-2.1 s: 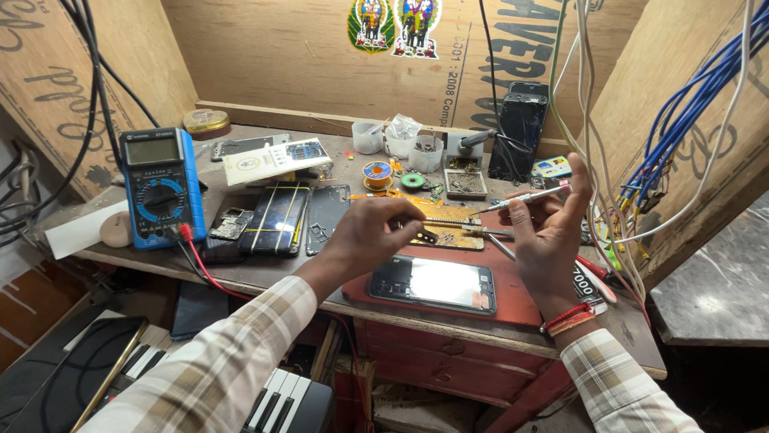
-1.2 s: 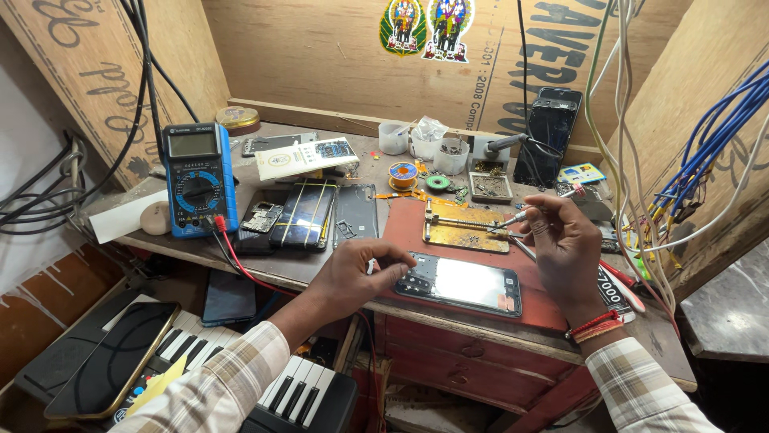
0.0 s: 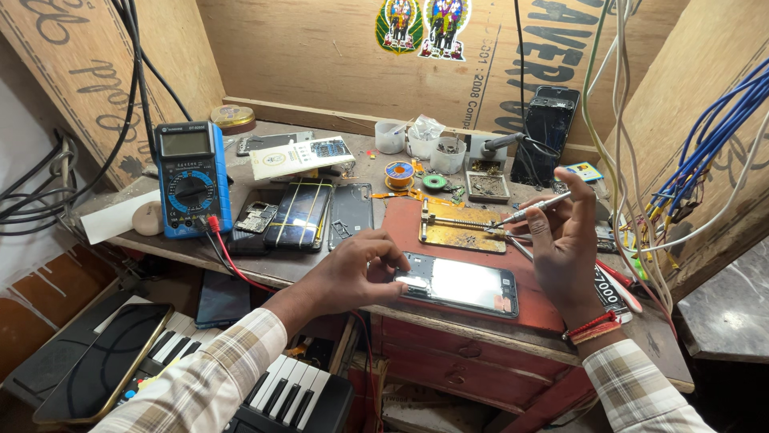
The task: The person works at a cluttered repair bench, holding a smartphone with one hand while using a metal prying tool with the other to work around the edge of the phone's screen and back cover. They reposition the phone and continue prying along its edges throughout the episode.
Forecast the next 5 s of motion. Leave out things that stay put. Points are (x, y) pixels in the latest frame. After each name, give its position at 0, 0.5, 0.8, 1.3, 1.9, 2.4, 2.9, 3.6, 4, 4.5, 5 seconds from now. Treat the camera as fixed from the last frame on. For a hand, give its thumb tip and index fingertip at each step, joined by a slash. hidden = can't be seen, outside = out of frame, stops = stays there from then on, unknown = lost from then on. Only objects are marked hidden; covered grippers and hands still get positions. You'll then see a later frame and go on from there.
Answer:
silver precision screwdriver: (531, 210) (522, 214) (469, 238) (474, 241) (466, 258) (471, 256) (466, 259) (456, 251) (452, 263) (450, 268) (457, 255)
left hand: (404, 288)/(400, 274) (399, 274)/(393, 261) (398, 274)/(393, 261) (400, 277)/(396, 264) stops
right hand: (532, 210)/(555, 171) (518, 217)/(553, 176) (460, 252)/(488, 202) (469, 248)/(500, 197) (459, 268)/(489, 215) (463, 267)/(497, 218) (457, 272)/(487, 217) (446, 268)/(466, 214) (434, 280)/(460, 226) (431, 283)/(460, 227) (434, 280)/(464, 221)

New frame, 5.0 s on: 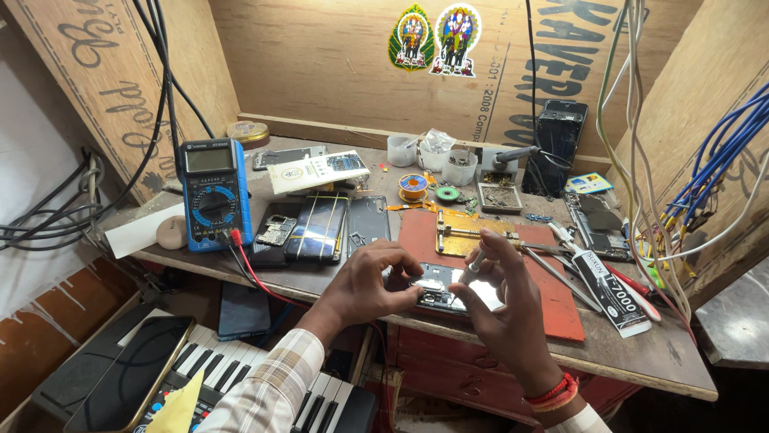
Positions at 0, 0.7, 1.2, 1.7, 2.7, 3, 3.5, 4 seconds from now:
right hand: (452, 290)/(482, 231) (450, 293)/(485, 234) (457, 289)/(485, 233) (476, 289)/(501, 224) (473, 284)/(509, 222) (474, 283)/(509, 220) (470, 284)/(502, 227) (459, 284)/(493, 227)

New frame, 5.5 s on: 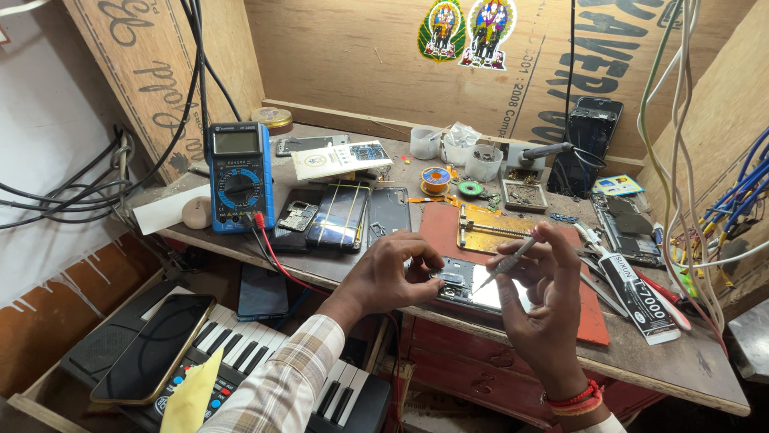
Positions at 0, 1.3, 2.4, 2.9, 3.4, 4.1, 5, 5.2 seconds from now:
left hand: (440, 283)/(434, 272) (439, 280)/(439, 282) (447, 289)/(444, 281) (446, 299)/(452, 293) (440, 301)/(455, 298) stops
right hand: (498, 278)/(539, 227) (507, 273)/(566, 228) (508, 273)/(568, 226) (502, 274)/(559, 224) (497, 275)/(546, 226) (495, 276)/(541, 224) (487, 278)/(528, 226) (486, 280)/(525, 227)

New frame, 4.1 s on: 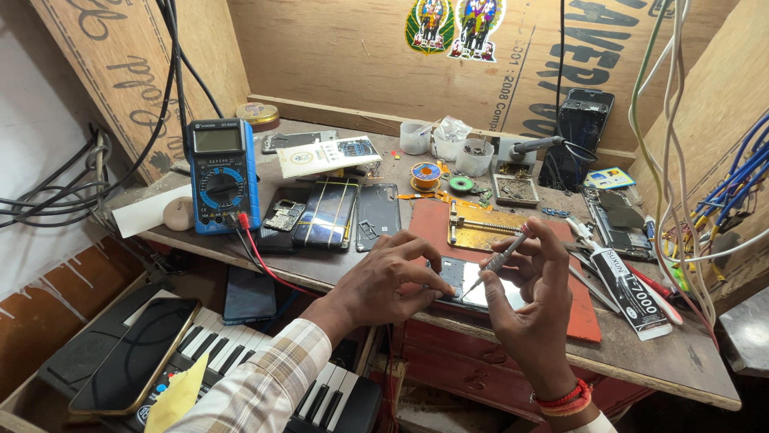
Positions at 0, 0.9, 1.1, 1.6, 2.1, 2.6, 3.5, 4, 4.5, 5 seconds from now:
silver precision screwdriver: (497, 261) (493, 262) (492, 262) (494, 263) (493, 263) (487, 262) (470, 267) (476, 261) stops
right hand: (486, 274)/(532, 221) (479, 276)/(519, 223) (477, 278)/(516, 224) (482, 276)/(523, 222) (479, 277)/(521, 224) (469, 282)/(507, 228) (471, 276)/(480, 229) (464, 276)/(484, 223) stops

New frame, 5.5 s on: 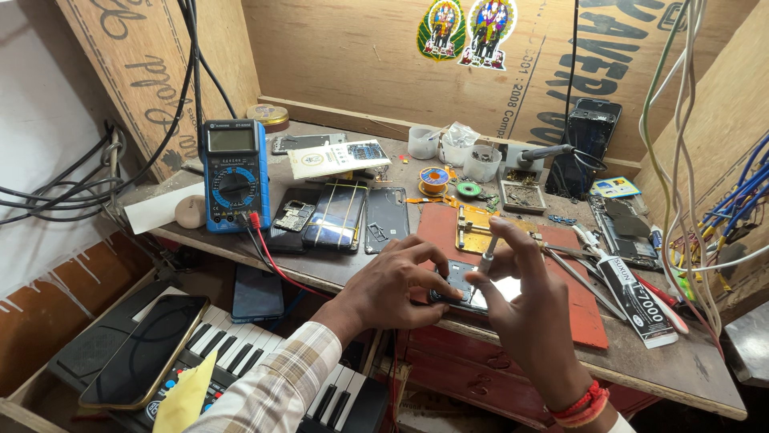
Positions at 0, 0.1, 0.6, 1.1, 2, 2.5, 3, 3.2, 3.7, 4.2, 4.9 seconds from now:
silver precision screwdriver: (488, 257) (492, 258) (547, 241) (582, 234) (566, 230) (566, 232) (576, 228) (560, 232) (549, 233) stops
left hand: (439, 313)/(454, 302) (440, 311)/(455, 302) (437, 311)/(454, 299) (456, 315)/(447, 246) (441, 342)/(465, 268) (436, 356)/(475, 298) (450, 311)/(433, 227) (450, 311)/(424, 244) (451, 311)/(420, 252) stops
right hand: (471, 277)/(495, 223) (471, 271)/(505, 220) (539, 248)/(577, 197) (580, 230)/(621, 193) (565, 225)/(598, 185) (564, 225)/(599, 186) (579, 220)/(612, 187) (562, 226)/(587, 189) (539, 241)/(566, 191) (541, 236)/(565, 200) (546, 234)/(575, 198)

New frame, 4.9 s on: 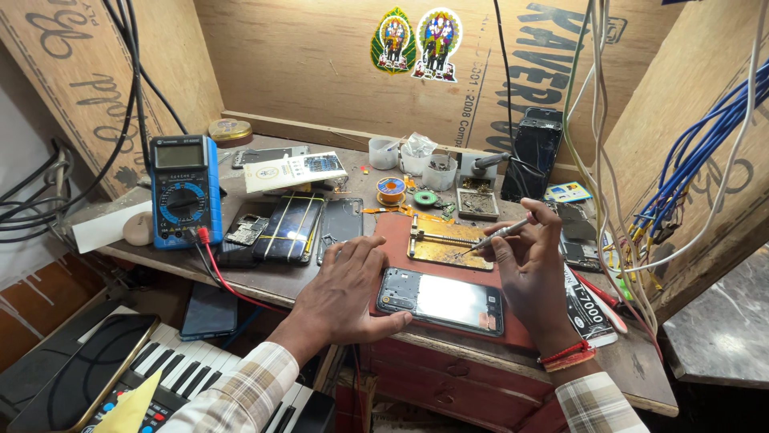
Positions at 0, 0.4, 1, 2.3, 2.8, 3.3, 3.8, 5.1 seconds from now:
silver precision screwdriver: (499, 235) (503, 234) (461, 244) (432, 256) (426, 256) (421, 253) (418, 253) (402, 250)
right hand: (496, 239)/(520, 203) (500, 239)/(526, 203) (457, 251)/(481, 206) (428, 266)/(446, 219) (424, 263)/(439, 214) (417, 261)/(431, 208) (416, 261)/(426, 208) (401, 258)/(399, 206)

